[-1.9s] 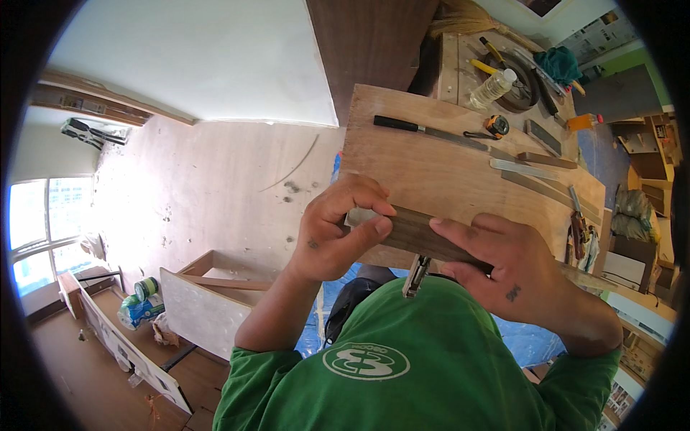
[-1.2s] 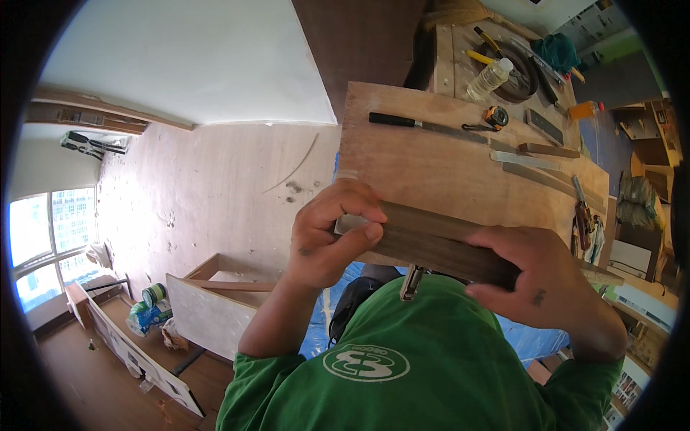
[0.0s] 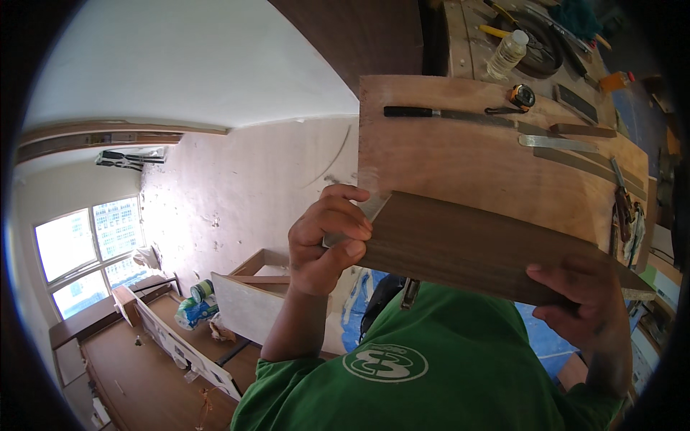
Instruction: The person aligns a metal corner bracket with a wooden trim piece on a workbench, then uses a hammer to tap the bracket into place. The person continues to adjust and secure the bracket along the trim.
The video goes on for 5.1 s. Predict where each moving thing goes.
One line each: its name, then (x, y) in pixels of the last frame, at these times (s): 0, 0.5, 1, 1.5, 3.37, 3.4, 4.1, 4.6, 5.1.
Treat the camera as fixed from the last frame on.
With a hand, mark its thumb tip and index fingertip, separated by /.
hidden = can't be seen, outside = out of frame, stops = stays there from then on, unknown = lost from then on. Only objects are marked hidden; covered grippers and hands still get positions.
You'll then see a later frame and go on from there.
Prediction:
brown and white cabinet door with hinges: (496, 234) (504, 238) (509, 240) (512, 243) (504, 282) (504, 281) (502, 277) (494, 282) (494, 285)
long wood-grain edge banding strip: (505, 281) (511, 286) (507, 285) (507, 286) (549, 260) (548, 260) (562, 232) (540, 263) (540, 268)
left hand: (358, 248)/(361, 236) (356, 245)/(361, 230) (352, 244)/(357, 230) (349, 245)/(354, 231) (395, 240)/(377, 178) (396, 239)/(377, 178) (405, 209)/(374, 147) (403, 208)/(370, 151) (401, 209)/(369, 152)
right hand: (539, 317)/(535, 267) (535, 323)/(538, 270) (529, 324)/(530, 276) (526, 321)/(527, 274) (563, 297)/(570, 235) (563, 297)/(570, 237) (578, 288)/(586, 233) (570, 289)/(567, 237) (570, 290)/(569, 234)

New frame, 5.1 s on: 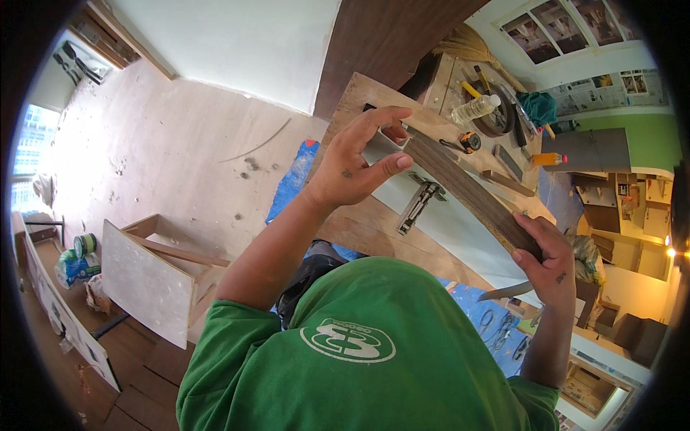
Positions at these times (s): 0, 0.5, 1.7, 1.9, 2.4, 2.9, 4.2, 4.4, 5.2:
brown and white cabinet door with hinges: (469, 239) (469, 239) (465, 234) (464, 232) (465, 230) (464, 230) (466, 227) (466, 226) (469, 222)
long wood-grain edge banding strip: (507, 224) (502, 226) (478, 183) (475, 181) (476, 179) (475, 179) (474, 173) stops
right hand: (515, 257)/(517, 215) (510, 257)/(512, 211) (454, 191)/(454, 150) (451, 188)/(452, 147) (453, 187)/(453, 143) (451, 187)/(450, 143) (452, 185)/(452, 144) stops

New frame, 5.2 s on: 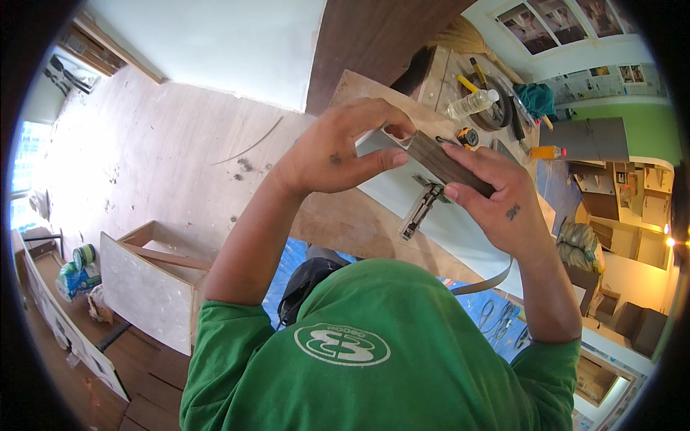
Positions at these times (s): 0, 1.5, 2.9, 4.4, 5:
left hand: (406, 161)/(407, 130) (405, 164)/(413, 127) (410, 158)/(407, 134) (411, 157)/(411, 112) (418, 164)/(428, 146)

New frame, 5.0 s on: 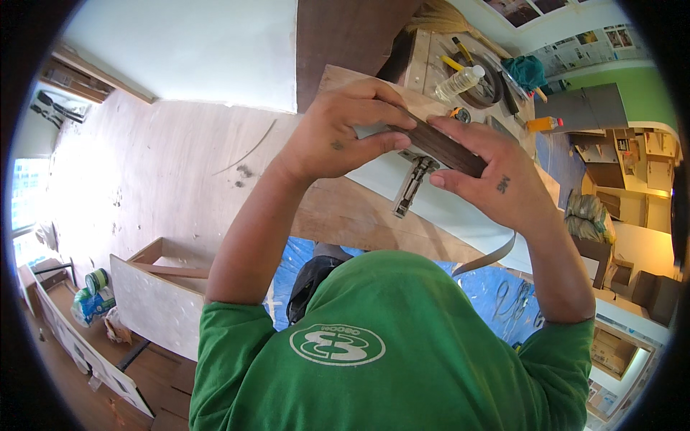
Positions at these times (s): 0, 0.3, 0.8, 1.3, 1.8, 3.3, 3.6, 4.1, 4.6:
brown and white cabinet door with hinges: (469, 221) (476, 217) (466, 217) (465, 213) (466, 215) (469, 213) (470, 214) (475, 208) (483, 211)
long wood-grain edge banding strip: (469, 163) (494, 178) (492, 182) (493, 181) (492, 183) (486, 179) (489, 180) (494, 180) (500, 191)
left hand: (402, 146)/(410, 126) (406, 143)/(410, 122) (401, 143)/(406, 124) (399, 140)/(407, 121) (399, 143)/(406, 125) (419, 159)/(427, 156) (425, 157)/(432, 154) (446, 165)/(451, 162) (443, 166)/(448, 161)
right hand: (442, 175)/(442, 119) (488, 199)/(487, 154) (485, 200)/(480, 161) (482, 199)/(477, 159) (479, 197)/(476, 161) (477, 195)/(474, 157) (477, 191)/(475, 153) (486, 195)/(489, 155) (517, 211)/(523, 220)

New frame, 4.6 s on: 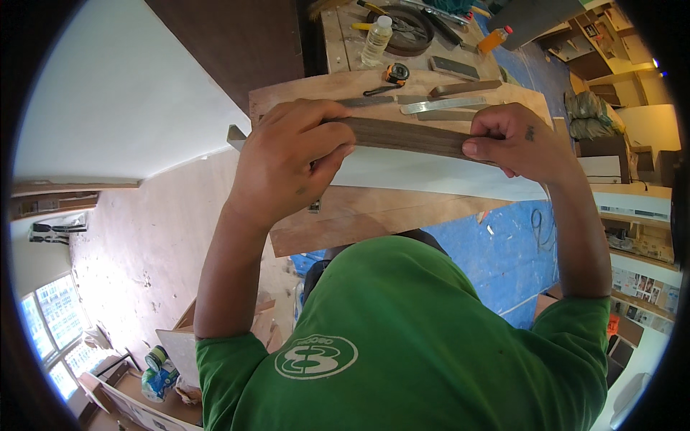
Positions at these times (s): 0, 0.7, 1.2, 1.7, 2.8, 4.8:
brown and white cabinet door with hinges: (415, 169) (413, 171) (425, 174) (433, 173) (432, 177) (444, 183)
long wood-grain edge banding strip: (426, 138) (425, 141) (430, 146) (437, 145) (446, 150) (454, 157)
left hand: (343, 147)/(343, 140) (343, 148)/(341, 143) (379, 156)/(381, 134) (398, 156)/(396, 144) (400, 161)/(399, 150) (411, 160)/(415, 150)
right hand: (463, 149)/(480, 154) (458, 147)/(475, 156) (455, 149)/(469, 157) (455, 148)/(470, 155) (502, 156)/(515, 165) (485, 170)/(499, 169)

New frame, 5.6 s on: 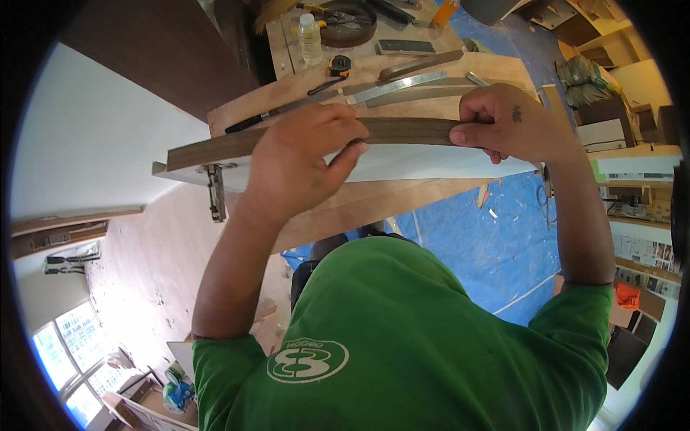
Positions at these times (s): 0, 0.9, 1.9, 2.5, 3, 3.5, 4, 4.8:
brown and white cabinet door with hinges: (383, 162) (398, 160) (438, 160) (462, 159) (444, 158) (439, 159) (440, 158) (451, 158)
long wood-grain edge banding strip: (394, 130) (404, 129) (448, 130) (474, 132) (454, 131) (447, 131) (449, 131) (460, 133)
right hand: (450, 137)/(477, 141) (462, 135)/(488, 139) (475, 137)/(503, 140) (545, 147)/(546, 151) (526, 139)/(540, 144) (517, 139)/(534, 147) stops

